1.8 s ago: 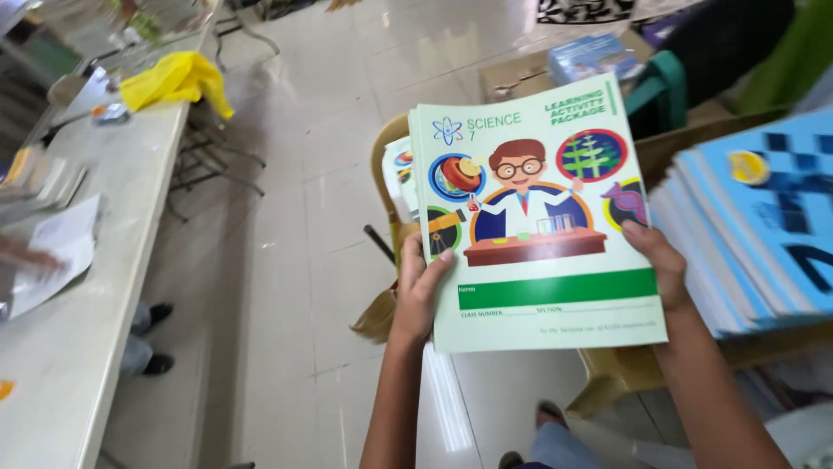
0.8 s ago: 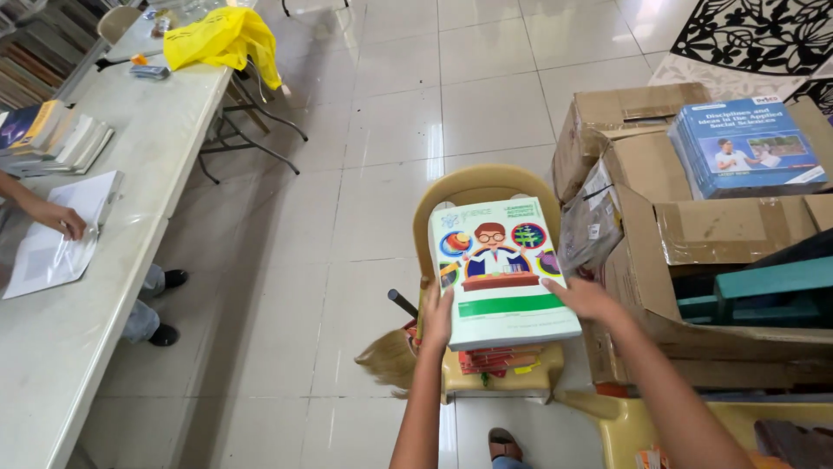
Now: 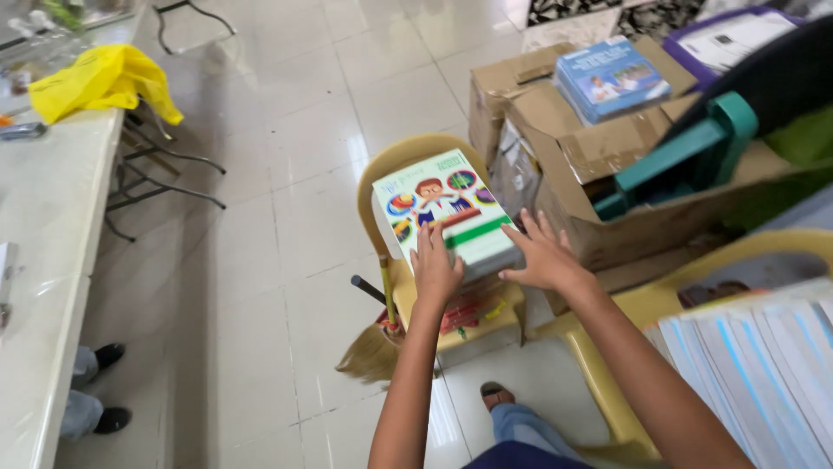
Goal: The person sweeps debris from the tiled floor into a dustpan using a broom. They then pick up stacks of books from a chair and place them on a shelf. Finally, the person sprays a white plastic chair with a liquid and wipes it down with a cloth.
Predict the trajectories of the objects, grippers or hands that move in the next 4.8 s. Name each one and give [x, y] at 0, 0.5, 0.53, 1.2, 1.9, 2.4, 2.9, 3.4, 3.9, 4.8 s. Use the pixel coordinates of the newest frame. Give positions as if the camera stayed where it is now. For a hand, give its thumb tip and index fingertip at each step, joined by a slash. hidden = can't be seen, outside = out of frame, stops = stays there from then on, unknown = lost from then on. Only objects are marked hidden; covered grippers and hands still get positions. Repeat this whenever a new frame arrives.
stack of green Science 7 booklets: hidden outside outside outside outside outside outside outside outside [717, 410]
left hand: [458, 260]/[438, 223] [586, 389]/[577, 332] [599, 398]/[590, 340] outside outside outside outside outside outside outside/[587, 462]
right hand: [503, 279]/[505, 226] [600, 463]/[611, 392] outside/[625, 407] outside outside outside outside outside outside outside/[826, 443]

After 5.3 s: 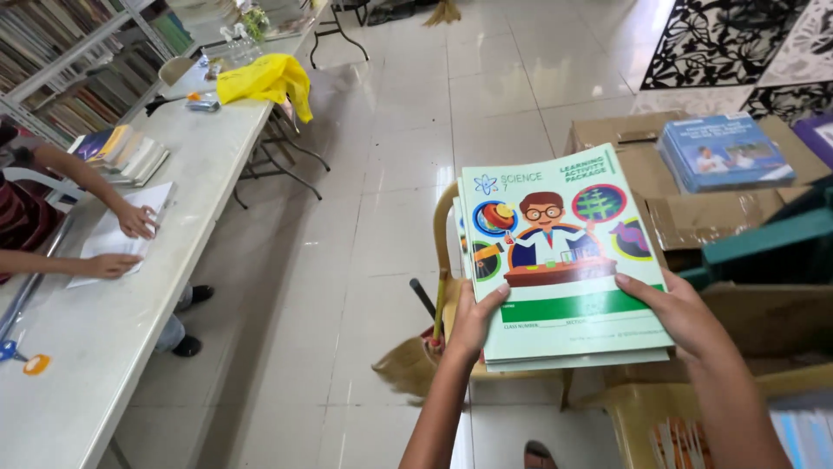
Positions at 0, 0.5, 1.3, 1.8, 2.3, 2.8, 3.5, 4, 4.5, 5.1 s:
stack of green Science 7 booklets: [560, 258] [523, 228] [520, 224] [520, 224] [520, 224] hidden hidden hidden hidden hidden
left hand: [502, 288]/[490, 275] [490, 249]/[470, 233] [532, 269]/[519, 231] [701, 411]/[715, 337] outside unknown
right hand: [622, 280]/[617, 265] [558, 233]/[565, 229] [585, 270]/[609, 236] [684, 419]/[751, 374] outside unknown

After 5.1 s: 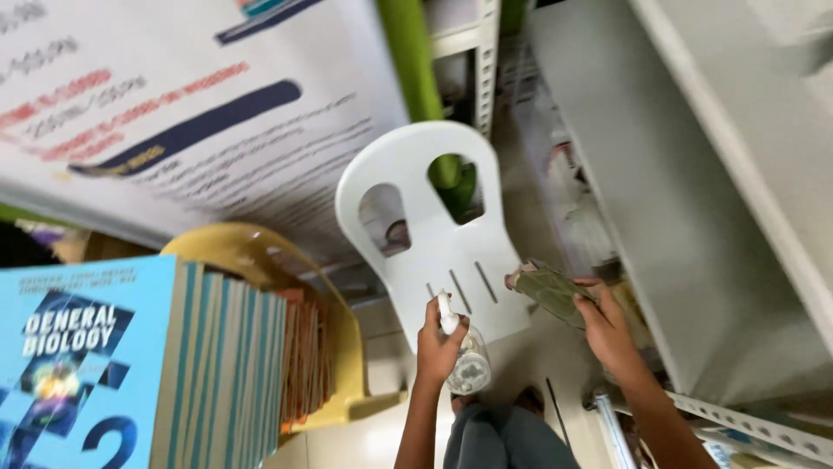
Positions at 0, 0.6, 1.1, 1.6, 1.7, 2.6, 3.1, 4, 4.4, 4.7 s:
clear spray bottle: [465, 356] [478, 386] [492, 360] [469, 355] [464, 353] [442, 360] [440, 352] [416, 374] [435, 372] [442, 366]
dark olive cleaning cloth: [552, 292] [514, 327] [540, 327] [502, 312] [502, 299] [489, 263] [506, 284] [538, 330] [569, 351] [577, 339]
white plastic chair: [440, 241] [440, 241] [440, 241] [440, 241] [440, 241] [440, 241] [440, 241] [432, 269] [462, 270] [472, 261]
left hand: [465, 318]/[447, 296] [471, 338]/[455, 328] [479, 316]/[467, 306] [449, 313]/[441, 311] [445, 312]/[436, 310] [425, 318]/[408, 312] [421, 316]/[406, 303] [401, 338]/[403, 333] [416, 337]/[418, 331] [425, 328]/[426, 319]
right hand: [582, 297]/[576, 286] [519, 314]/[517, 312] [539, 321]/[541, 317] [489, 326]/[474, 313] [486, 314]/[470, 298] [472, 268]/[467, 260] [483, 290]/[483, 270] [514, 308]/[519, 305] [540, 323]/[550, 324] [550, 315]/[561, 315]

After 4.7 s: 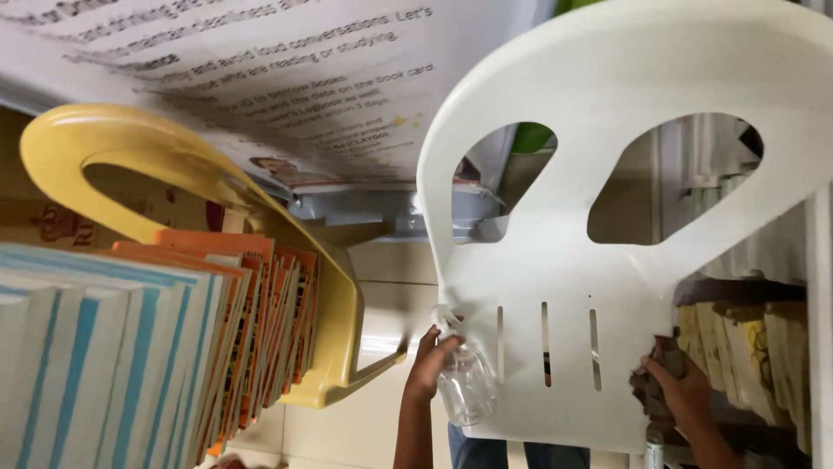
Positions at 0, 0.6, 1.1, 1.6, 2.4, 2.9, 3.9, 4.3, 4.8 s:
clear spray bottle: [463, 374] [468, 321] [419, 346] [415, 345] [445, 403] [431, 422] [430, 411] [436, 414] [427, 417]
dark olive cleaning cloth: [657, 380] [636, 332] [588, 347] [577, 328] [472, 319] [427, 335] [465, 366] [480, 290] [537, 346]
white plastic chair: [549, 248] [545, 208] [486, 232] [466, 228] stops
left hand: [456, 338]/[459, 320] [457, 291]/[455, 277] [404, 318]/[403, 304] [402, 324]/[394, 307] [438, 370]/[432, 350] [422, 385]/[416, 376] [416, 386]/[409, 369] [425, 388]/[418, 369] [418, 392]/[409, 370]
right hand: [643, 356]/[656, 355] [627, 309]/[637, 306] [577, 323]/[590, 317] [566, 312]/[586, 297] [460, 333]/[474, 294] [425, 352]/[432, 316] [465, 391]/[442, 375] [463, 314]/[463, 288] [539, 372]/[513, 353]

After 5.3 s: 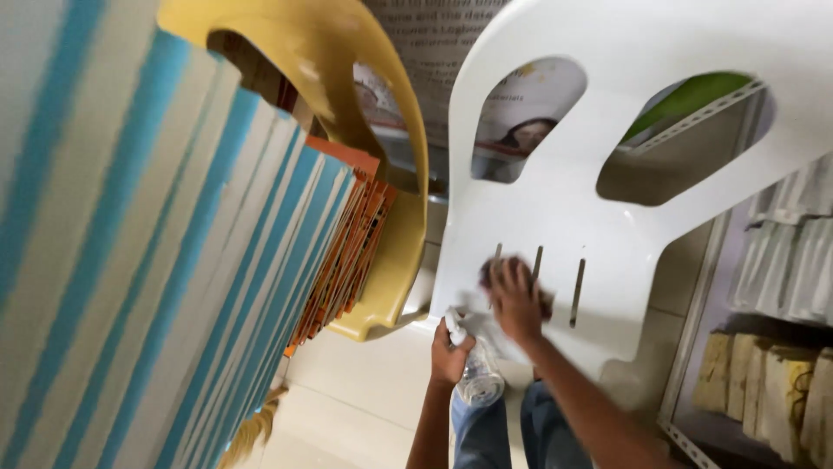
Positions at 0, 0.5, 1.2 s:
clear spray bottle: [475, 367] [503, 358] [497, 370]
dark olive cleaning cloth: [513, 284] [624, 288] [583, 332]
left hand: [471, 338]/[462, 315] [506, 327]/[486, 304] [500, 336]/[488, 317]
right hand: [489, 291]/[492, 264] [604, 317]/[596, 285] [581, 354]/[558, 331]

